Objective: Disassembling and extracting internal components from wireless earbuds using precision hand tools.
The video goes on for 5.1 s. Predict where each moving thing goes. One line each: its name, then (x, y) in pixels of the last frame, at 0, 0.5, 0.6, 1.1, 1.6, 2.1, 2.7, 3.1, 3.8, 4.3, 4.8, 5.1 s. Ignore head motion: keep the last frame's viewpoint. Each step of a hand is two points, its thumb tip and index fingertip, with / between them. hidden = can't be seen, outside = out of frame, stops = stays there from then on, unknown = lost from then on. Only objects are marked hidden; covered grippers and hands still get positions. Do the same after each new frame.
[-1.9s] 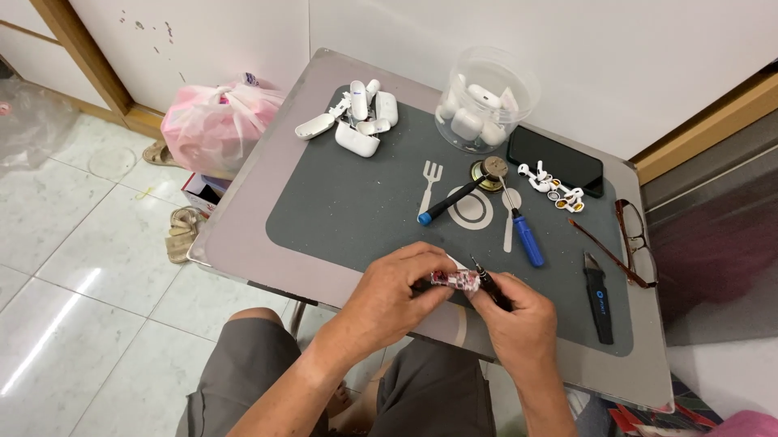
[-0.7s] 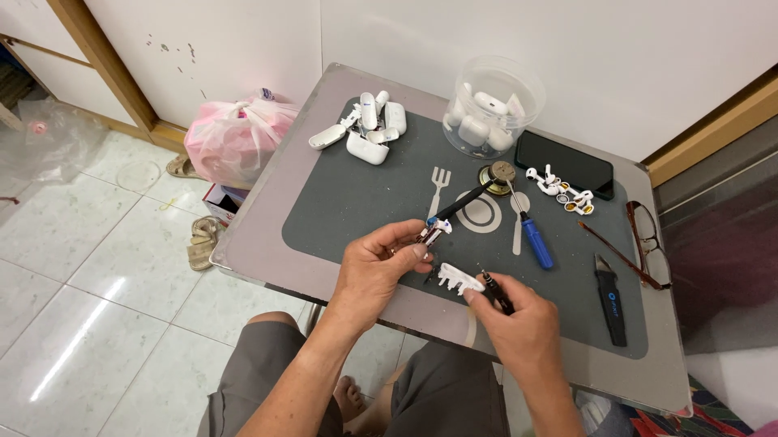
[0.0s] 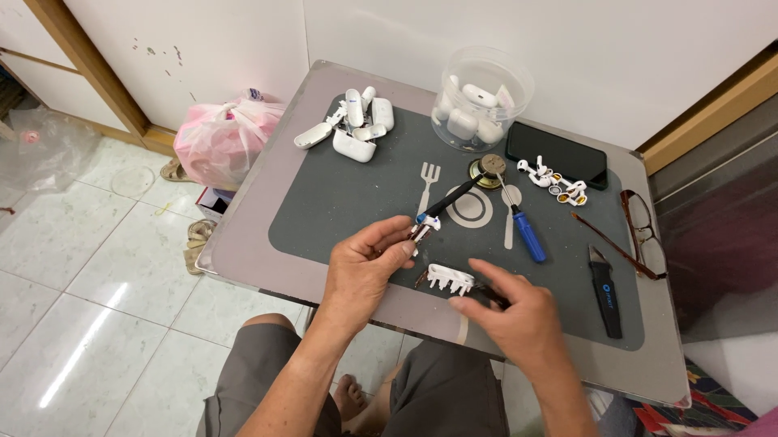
black precision screwdriver: (490, 294) (460, 253) (459, 251) (531, 273) (533, 288) (542, 285) (468, 282) (533, 274) (546, 277) stops
copper-red battery and circuit assembly: (422, 228) (431, 239) (432, 238) (407, 243) (361, 177) (386, 123) (404, 133) stops
white pronged plastic frame: (450, 279) (450, 279) (450, 279) (450, 279) (450, 279) (450, 279) (456, 270) (500, 261) (514, 271) (500, 272) stops
small dark flat circuit piece: (421, 278) (421, 278) (421, 278) (421, 278) (421, 278) (421, 278) (425, 267) (429, 259) (396, 160) stops
left hand: (411, 246)/(410, 221) (422, 260)/(420, 233) (420, 259)/(418, 233) (392, 256)/(397, 242) (343, 160)/(344, 179) (404, 127)/(397, 123) (420, 286)/(420, 274) (427, 269)/(431, 262) (491, 314)/(495, 243) (509, 310)/(491, 233) (495, 301)/(486, 228) (499, 305)/(490, 231)
right hand: (454, 304)/(471, 262) (424, 250)/(431, 239) (427, 249)/(431, 242) (506, 265)/(510, 247) (511, 279)/(516, 260) (520, 276)/(524, 261) (453, 285)/(459, 258) (507, 266)/(494, 271) (523, 270)/(504, 293) (514, 276)/(498, 286) (504, 277)/(492, 273) (505, 275)/(490, 274)

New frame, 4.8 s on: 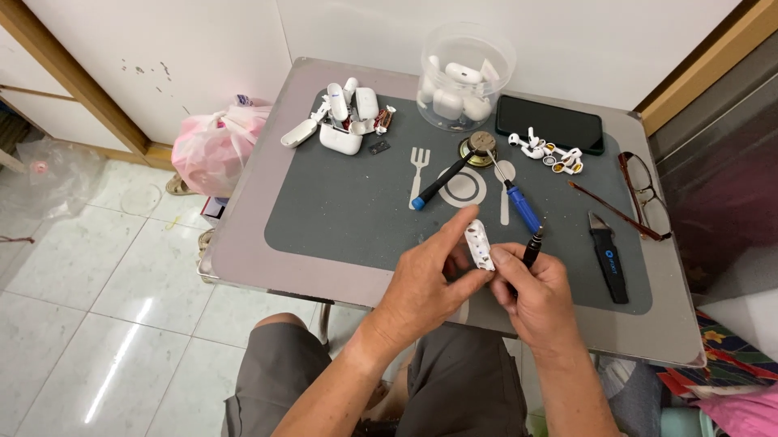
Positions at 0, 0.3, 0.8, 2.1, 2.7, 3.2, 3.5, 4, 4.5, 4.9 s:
black precision screwdriver: (532, 249) (535, 246) (534, 243) (558, 249) (565, 254) (554, 258) stops
left hand: (486, 276)/(469, 204) (489, 280)/(473, 207) (483, 266)/(473, 213) (485, 256)/(483, 251) (480, 256)/(481, 233) (482, 256)/(471, 227) (483, 262)/(470, 229) (477, 261)/(474, 233) (486, 268)/(480, 243) (479, 274)/(484, 243)
right hand: (497, 252)/(485, 250) (497, 251)/(484, 251) (496, 246)/(480, 246) (513, 247)/(502, 240) (515, 250)/(508, 235) (500, 255)/(497, 240) (497, 257)/(498, 241) (497, 260)/(501, 237) (513, 255)/(505, 237) (516, 254)/(507, 234)

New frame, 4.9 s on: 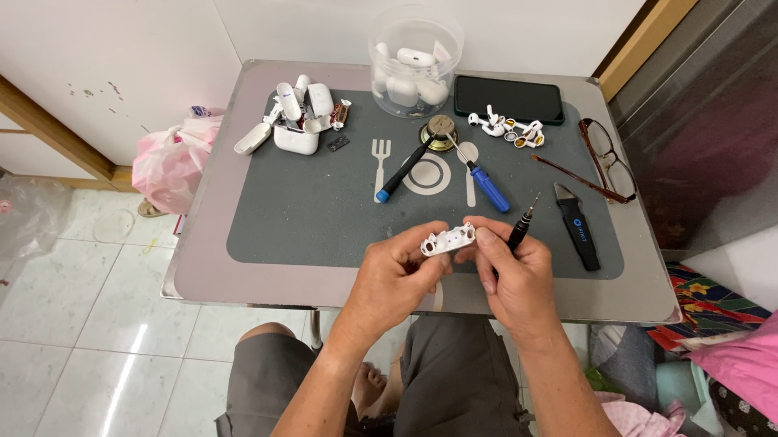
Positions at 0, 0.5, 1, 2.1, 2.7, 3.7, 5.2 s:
black precision screwdriver: (520, 229) (506, 228) (498, 232) (487, 250) (495, 235) (511, 227) (527, 219)
white pronged plastic frame: (447, 240) (439, 235) (435, 233) (447, 244) (432, 244) (452, 246) (453, 259)
left hand: (445, 261)/(447, 228) (446, 254)/(442, 227) (443, 247)/(440, 225) (449, 256)/(458, 225) (445, 252)/(445, 227) (441, 259)/(452, 227) (453, 278)/(449, 250)
right hand: (481, 235)/(471, 217) (469, 238)/(465, 218) (469, 238)/(458, 223) (446, 249)/(453, 231) (461, 230)/(455, 218) (469, 238)/(476, 217) (490, 226)/(489, 214)

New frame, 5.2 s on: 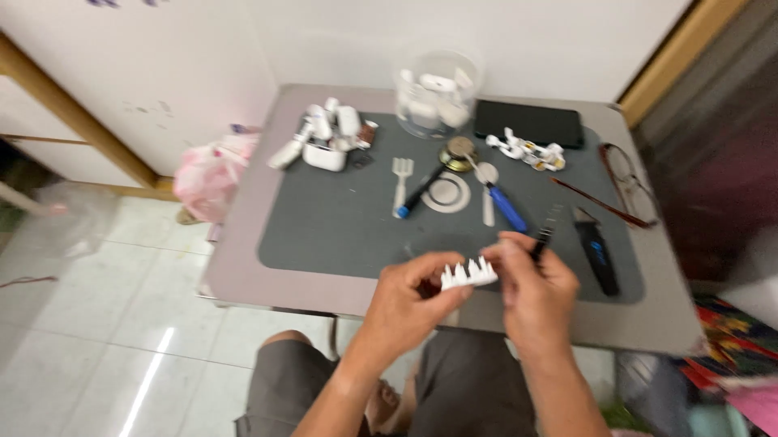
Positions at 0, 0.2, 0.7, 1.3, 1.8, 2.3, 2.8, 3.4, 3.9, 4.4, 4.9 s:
black precision screwdriver: (542, 239) (536, 239) (528, 240) (472, 261) (477, 264) (476, 266) (473, 261) (467, 264) (467, 259) (467, 263) (482, 252)
white pronged plastic frame: (468, 274) (394, 259) (346, 137) (355, 151) stops
left hand: (467, 293)/(463, 265) (393, 278)/(395, 260) (342, 136)/(324, 121) (436, 270)/(430, 255) (428, 281)/(432, 257) (429, 281)/(436, 260) (428, 275)/(438, 259) (417, 263)/(433, 251) (411, 264)/(432, 249) (429, 275)/(437, 252) (337, 141)/(327, 146)
right hand: (505, 244)/(504, 233) (508, 244)/(498, 237) (500, 243)/(495, 233) (449, 255)/(447, 250) (451, 276)/(452, 259) (448, 277)/(450, 262) (447, 271)/(448, 263) (448, 278)/(450, 263) (452, 270)/(448, 260) (448, 272)/(450, 262) (463, 258)/(459, 252)

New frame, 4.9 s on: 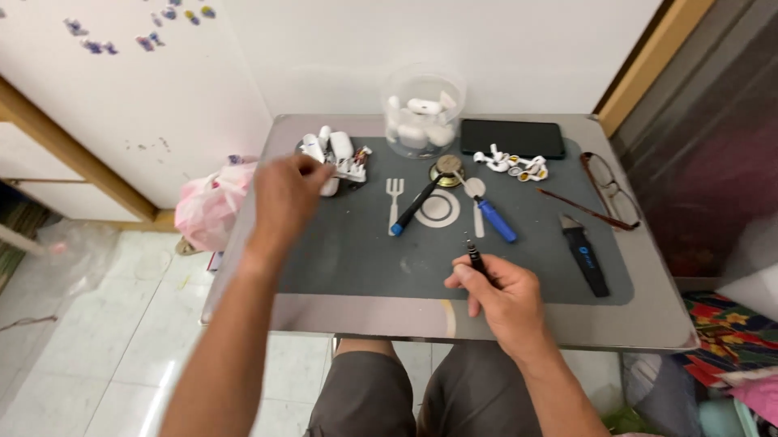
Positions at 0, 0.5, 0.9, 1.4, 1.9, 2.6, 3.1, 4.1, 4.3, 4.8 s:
black precision screwdriver: (477, 262) (489, 260) (470, 274) (483, 279) (489, 273) (495, 268) (521, 251) (480, 271) (475, 270) (474, 291)
white earbud case shell with blue mark: hidden hidden hidden hidden hidden hidden (451, 112) (445, 278) (442, 269) (438, 262)
left hand: (332, 166)/(323, 171) (338, 162)/(341, 167) (419, 104)/(417, 107) (430, 133)/(420, 123) (429, 88)/(415, 97) (439, 124)/(422, 125) (445, 111)/(448, 97) (420, 273)/(431, 262) (431, 279)/(431, 252) (430, 244)/(424, 257)
right hand: (459, 269)/(455, 264) (477, 266)/(460, 264) (458, 280)/(445, 270) (471, 276)/(458, 267) (467, 271)/(465, 284) (476, 269)/(461, 270) (499, 257)/(485, 239) (462, 282)/(449, 265) (458, 278)/(450, 251) (449, 287)/(448, 267)

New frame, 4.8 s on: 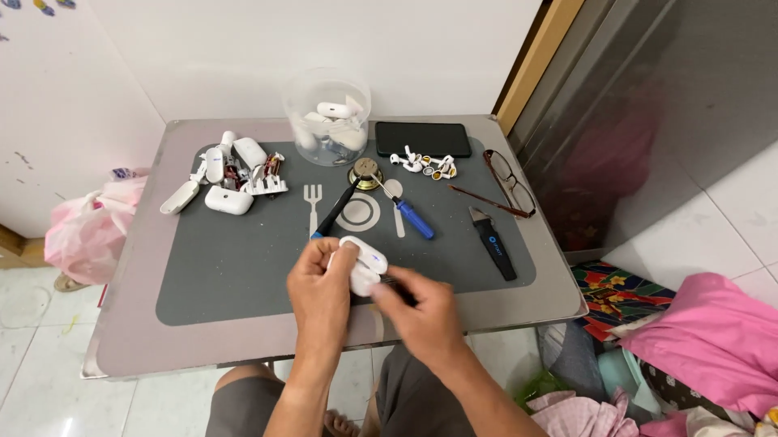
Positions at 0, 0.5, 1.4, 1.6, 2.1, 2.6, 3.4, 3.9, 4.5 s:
black precision screwdriver: (399, 289) (510, 243) (460, 318) (439, 330) (430, 331) (430, 315) (438, 309) (531, 240) (529, 253)
white earbud case shell with blue mark: (361, 265) (359, 280) (349, 283) (353, 284) (358, 278) (372, 268) (363, 274) (313, 313) (328, 327)
black pry knife with blue logo: (492, 243) (489, 238) (420, 297) (398, 312) (389, 312) (409, 292) (423, 292) (493, 244) (492, 250)
left hand: (351, 247)/(346, 261) (365, 263)/(363, 244) (301, 244)/(348, 254) (306, 245)/(352, 253) (317, 243)/(358, 256) (370, 252)/(366, 241) (347, 249)/(361, 239) (292, 259)/(333, 276) (329, 292)/(346, 285)
right hand: (374, 288)/(372, 268) (487, 256)/(507, 253) (437, 330)/(427, 305) (411, 330)/(397, 310) (400, 332)/(384, 311) (415, 313)/(419, 295) (424, 309)/(430, 284) (498, 246)/(492, 257) (494, 253)/(489, 269)

